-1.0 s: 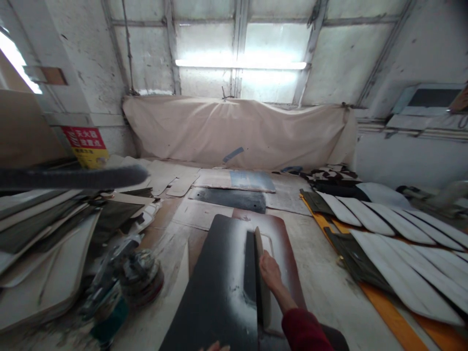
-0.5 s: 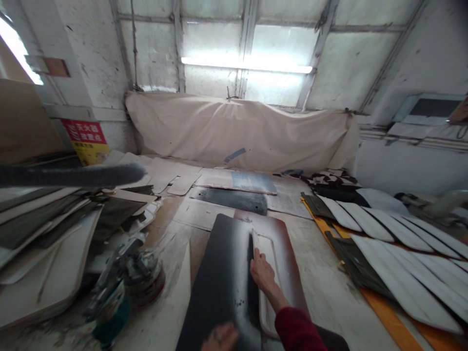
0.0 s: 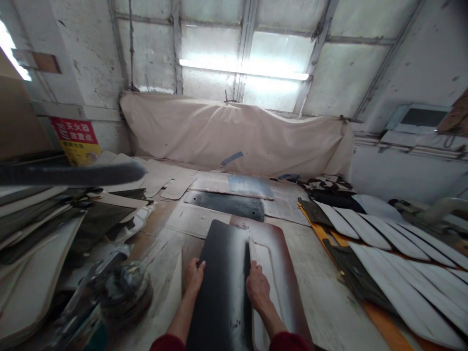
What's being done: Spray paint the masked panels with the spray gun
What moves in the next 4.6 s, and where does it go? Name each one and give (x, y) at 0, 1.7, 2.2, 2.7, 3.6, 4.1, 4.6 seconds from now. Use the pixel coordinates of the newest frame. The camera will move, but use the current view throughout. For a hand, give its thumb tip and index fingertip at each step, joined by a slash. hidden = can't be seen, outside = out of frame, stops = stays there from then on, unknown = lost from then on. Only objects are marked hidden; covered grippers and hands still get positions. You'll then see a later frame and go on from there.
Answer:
white panel with olive fabric: (265, 288) (260, 279) stops
right hand: (258, 276)/(254, 264) (252, 332)/(241, 335) outside/(104, 315) outside/(46, 330) unknown

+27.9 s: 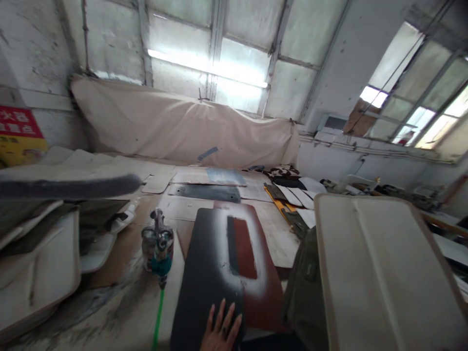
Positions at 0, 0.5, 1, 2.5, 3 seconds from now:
black masking board: (206, 278) (228, 234) (217, 195) (232, 171) (232, 171)
white panel with olive fabric: hidden hidden (289, 230) (236, 237) (243, 240)
left hand: (223, 334)/(242, 318) (219, 251)/(219, 252) (211, 168)/(210, 168) (228, 145)/(222, 140) (229, 144)/(221, 141)

